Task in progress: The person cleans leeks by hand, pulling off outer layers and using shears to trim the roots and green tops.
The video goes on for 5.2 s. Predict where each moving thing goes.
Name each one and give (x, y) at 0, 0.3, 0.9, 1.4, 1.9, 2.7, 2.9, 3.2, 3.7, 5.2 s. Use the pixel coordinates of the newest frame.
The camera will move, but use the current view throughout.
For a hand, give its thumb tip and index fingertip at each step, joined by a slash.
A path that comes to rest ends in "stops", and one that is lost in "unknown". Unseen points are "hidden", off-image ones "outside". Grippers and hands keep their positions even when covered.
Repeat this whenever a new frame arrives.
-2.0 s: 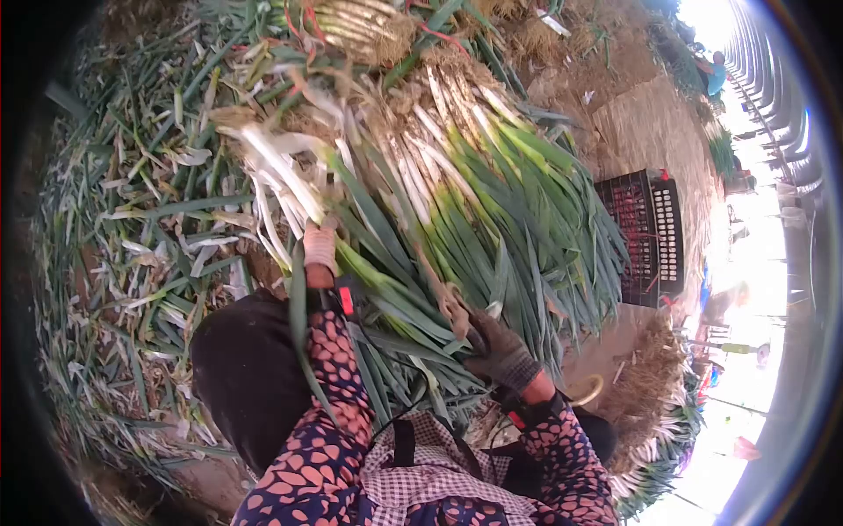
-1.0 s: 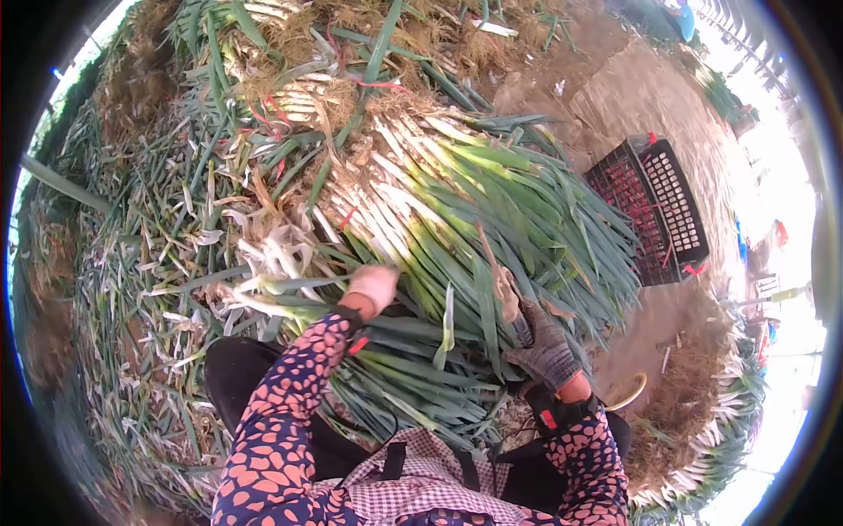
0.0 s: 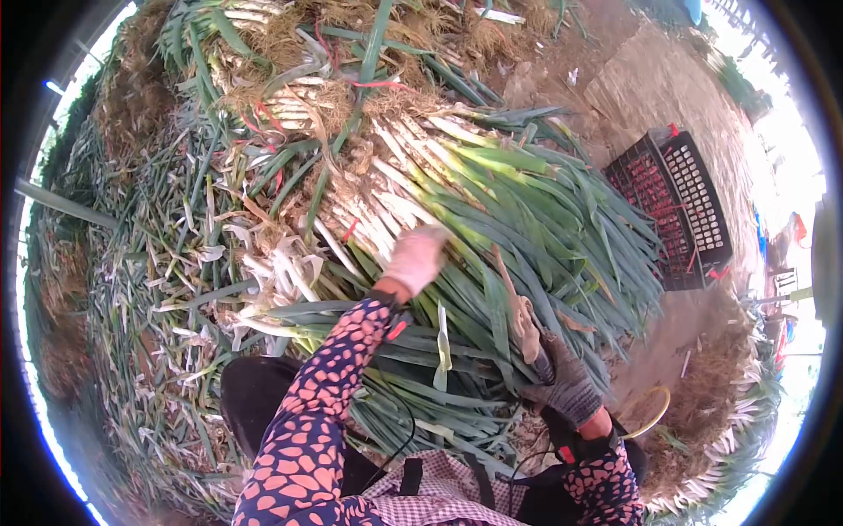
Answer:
cloth-wrapped leek trimming tool: (524, 326) (532, 326) (530, 320) (428, 215) (403, 251) (463, 114) (550, 127) (539, 164) (537, 173) (536, 187)
bunch of unpeeled leeks: (435, 279) (436, 282) (441, 272) (423, 250) (400, 276) (382, 242) stops
bunch of unpeeled leeks: (487, 191) (487, 191) (487, 191) (487, 191) (487, 191) (487, 191) (487, 191) (499, 183) (464, 248) (462, 266)
bundle of muddy-rooted leeks: hidden hidden hidden hidden hidden hidden hidden hidden (495, 156) (475, 210)
left hand: (440, 253)/(443, 237) (455, 285)/(452, 272) (467, 232)/(455, 215) (430, 269)/(425, 247) (366, 268)/(364, 270) (396, 199)/(381, 180) (466, 151)/(463, 136) (500, 143)/(489, 137) (449, 215)/(438, 208) (440, 161)/(460, 144)
right hand: (524, 393)/(541, 334) (529, 393)/(549, 332) (527, 386)/(544, 323) (437, 258)/(445, 209) (401, 283)/(413, 245) (466, 163)/(480, 121) (539, 152)/(556, 125) (526, 202)/(547, 180) (509, 208)/(533, 196) (525, 224)/(546, 208)

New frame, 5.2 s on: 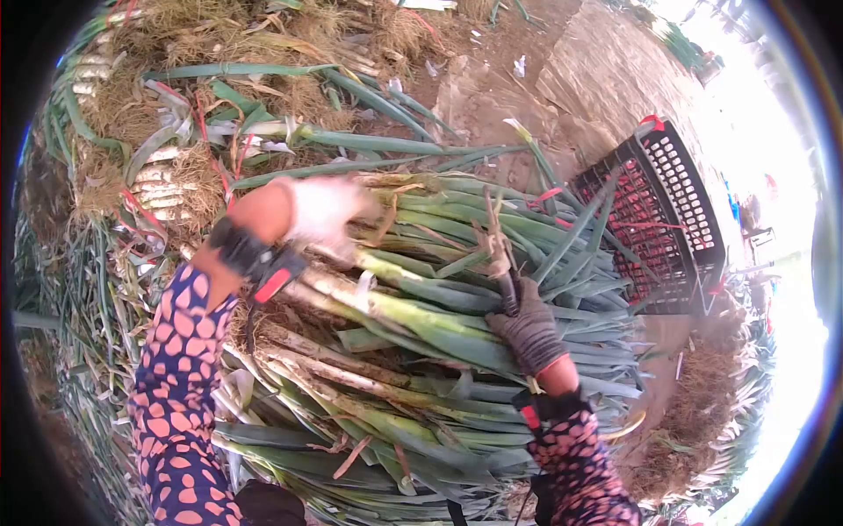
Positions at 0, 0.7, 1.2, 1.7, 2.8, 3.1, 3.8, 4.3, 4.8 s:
cloth-wrapped leek trimming tool: (499, 255) (526, 286) (533, 269) (575, 518) outside outside outside outside outside
bundle of muddy-rooted leeks: (415, 296) (431, 355) (404, 352) stops
long white-stemmed leek: hidden hidden hidden hidden hidden (309, 406) (307, 422) (320, 465) (323, 492)
left hand: (345, 259)/(375, 215) (481, 356)/(454, 330) (522, 353)/(516, 308) outside (336, 499)/(334, 480) (342, 435)/(331, 414) (328, 435)/(331, 427) (335, 475)/(315, 453) (335, 505)/(332, 480)
right hand: (489, 319)/(515, 282) (507, 352)/(532, 323) (508, 326)/(532, 300) outside/(597, 515) outside outside outside outside outside

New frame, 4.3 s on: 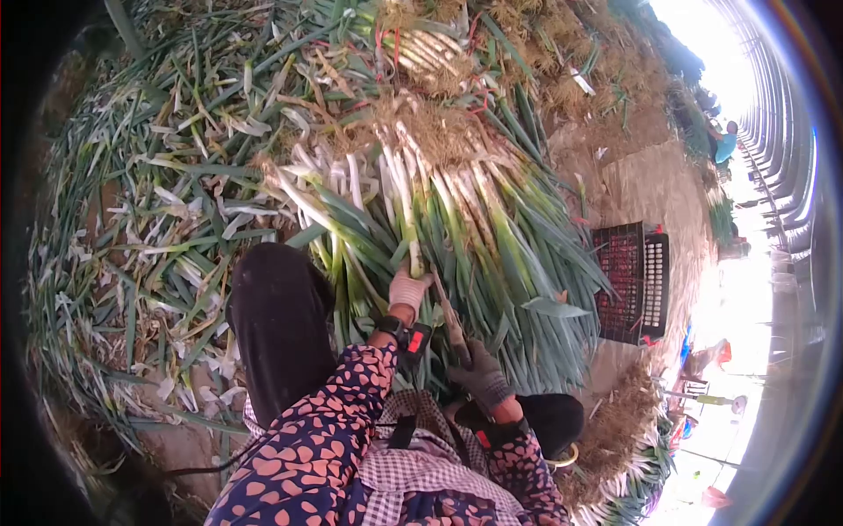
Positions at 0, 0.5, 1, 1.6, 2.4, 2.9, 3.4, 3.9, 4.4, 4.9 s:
cloth-wrapped leek trimming tool: (453, 330) (448, 341) (433, 313) (422, 258) (414, 265) (477, 328) (499, 358) (471, 333) (442, 298) (429, 297)
long white-stemmed leek: (416, 263) (420, 276) (417, 289) (412, 297) (403, 313) (376, 290) (338, 251) stops
slender curved leek: hidden hidden hidden hidden hidden hidden (436, 231) (444, 281) (429, 287) (422, 293)
left hand: (429, 272)/(413, 256) (427, 287)/(428, 272) (419, 306)/(413, 279) (418, 320)/(408, 290) (395, 343)/(402, 338) (392, 298)/(385, 291) (455, 242)/(438, 229) (447, 293)/(444, 279) (441, 314)/(430, 306) (422, 311)/(421, 308)
right hand: (449, 373)/(465, 343) (442, 380)/(460, 352) (427, 359)/(446, 332) (413, 296)/(434, 273) (413, 301)/(430, 279) (466, 372)/(482, 343) (491, 404)/(504, 372) (475, 378)/(484, 345) (446, 334)/(461, 316) (432, 335)/(448, 310)

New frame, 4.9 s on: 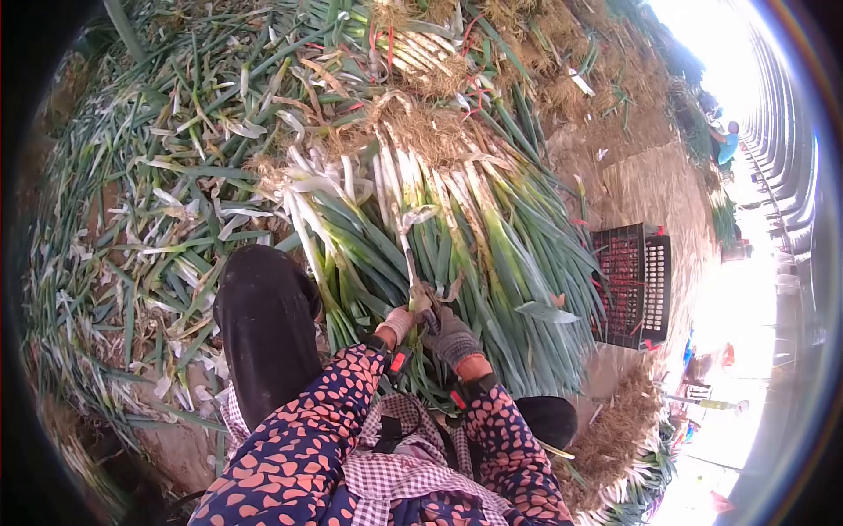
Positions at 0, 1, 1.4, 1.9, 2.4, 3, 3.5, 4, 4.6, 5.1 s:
cloth-wrapped leek trimming tool: (420, 300) (413, 301) (501, 360) (518, 373) (458, 343) (450, 317) (445, 262) (427, 267) (538, 348) (523, 361)
slender curved leek: (416, 296) (394, 304) (381, 282) stops
medium white-stemmed leek: hidden hidden hidden (460, 260) (429, 290) (433, 285) (434, 288) (407, 288) (345, 257) (345, 257)
thick pale-stemmed leek: hidden hidden hidden (494, 228) (494, 228) (494, 228) (494, 228) (494, 228) (494, 228) (450, 273)
left hand: (416, 314)/(416, 311) (399, 314)/(390, 309) (419, 289)/(413, 271) (474, 273)/(468, 263) (437, 307)/(437, 293) (435, 291)/(437, 284) (436, 296)/(441, 288) (417, 301)/(409, 294) (495, 264)/(506, 244) (464, 321)/(469, 318)
right hand: (423, 337)/(440, 313) (421, 342)/(434, 312) (497, 404)/(510, 374) (508, 414)/(521, 386) (459, 389)/(474, 356) (450, 365)/(466, 332) (437, 307)/(456, 276) (434, 315)/(447, 280) (521, 395)/(541, 363) (520, 410)/(533, 373)

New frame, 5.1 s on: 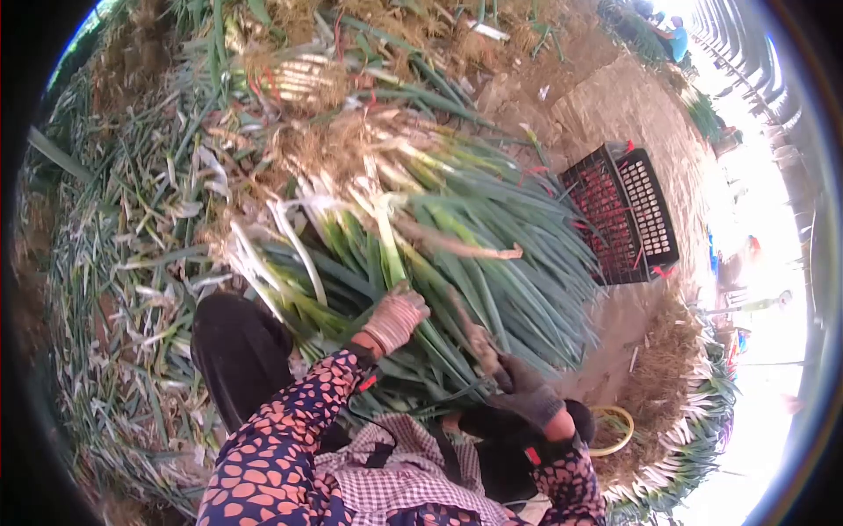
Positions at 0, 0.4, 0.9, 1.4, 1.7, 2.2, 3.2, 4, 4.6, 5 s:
cloth-wrapped leek trimming tool: (481, 346) (449, 314) (421, 331) (371, 278) (370, 240) (415, 341) (474, 309) (405, 373) (340, 319) (328, 323)
thick pale-stemmed leek: (395, 274) (415, 237) (384, 283) (383, 274) (385, 285) (353, 272) (332, 337) stops
broad-leaved leek: hidden hidden hidden hidden hidden hidden (360, 240) (366, 315) stops
left hand: (415, 319)/(421, 314) (420, 244)/(400, 238) (397, 295)/(385, 286) (393, 298)/(376, 290) (396, 297)/(381, 278) (352, 273)/(355, 260) (372, 226)/(354, 231) (399, 327)/(390, 316) (392, 323)/(395, 323) (391, 324)/(394, 323)
right hand: (491, 401)/(498, 355) (448, 365)/(465, 322) (429, 383)/(440, 340) (380, 329)/(395, 286) (372, 297)/(389, 256) (420, 383)/(429, 341) (465, 374)/(488, 321) (426, 417)/(430, 376) (366, 366)/(365, 322) (350, 364)/(352, 327)

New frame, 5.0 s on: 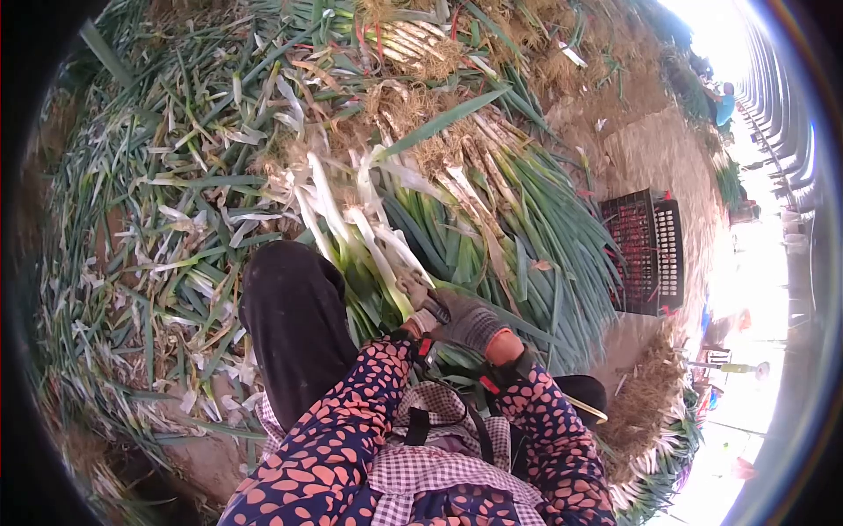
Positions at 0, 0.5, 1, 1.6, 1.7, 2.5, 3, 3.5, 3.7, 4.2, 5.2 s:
cloth-wrapped leek trimming tool: (414, 287) (419, 284) (427, 320) (522, 317) (537, 318) (556, 344) (515, 315) (547, 335) (532, 347) (494, 359) (448, 246)
broad-leaved leek: (427, 283) (415, 283) (424, 292) (424, 328) (463, 341) (463, 341) (463, 341) (463, 341) (463, 341) hidden hidden
handful of unpeeled leeks: hidden hidden (481, 233) (481, 233) (481, 233) (466, 236) (463, 239) (472, 235) (483, 235) stops
leek with yellowish sheath: hidden hidden hidden hidden hidden hidden hidden hidden (455, 235) (459, 277) (449, 253)
left hand: (446, 300)/(447, 300) (447, 306)/(447, 305) (442, 312)/(445, 310) (424, 272)/(418, 255) (473, 266)/(477, 246) (480, 245)/(500, 250) (460, 267)/(454, 249) (474, 264)/(451, 244) (470, 262)/(451, 247) (473, 305)/(464, 279) (474, 294)/(473, 287)
right hand: (432, 331)/(435, 295) (428, 338)/(437, 297) (438, 370)/(444, 331) (523, 369)/(535, 335) (538, 362)/(549, 328) (564, 387)/(567, 352) (525, 360)/(532, 325) (547, 388)/(557, 348) (537, 398)/(547, 360) (497, 401)/(509, 371) (453, 292)/(467, 261)

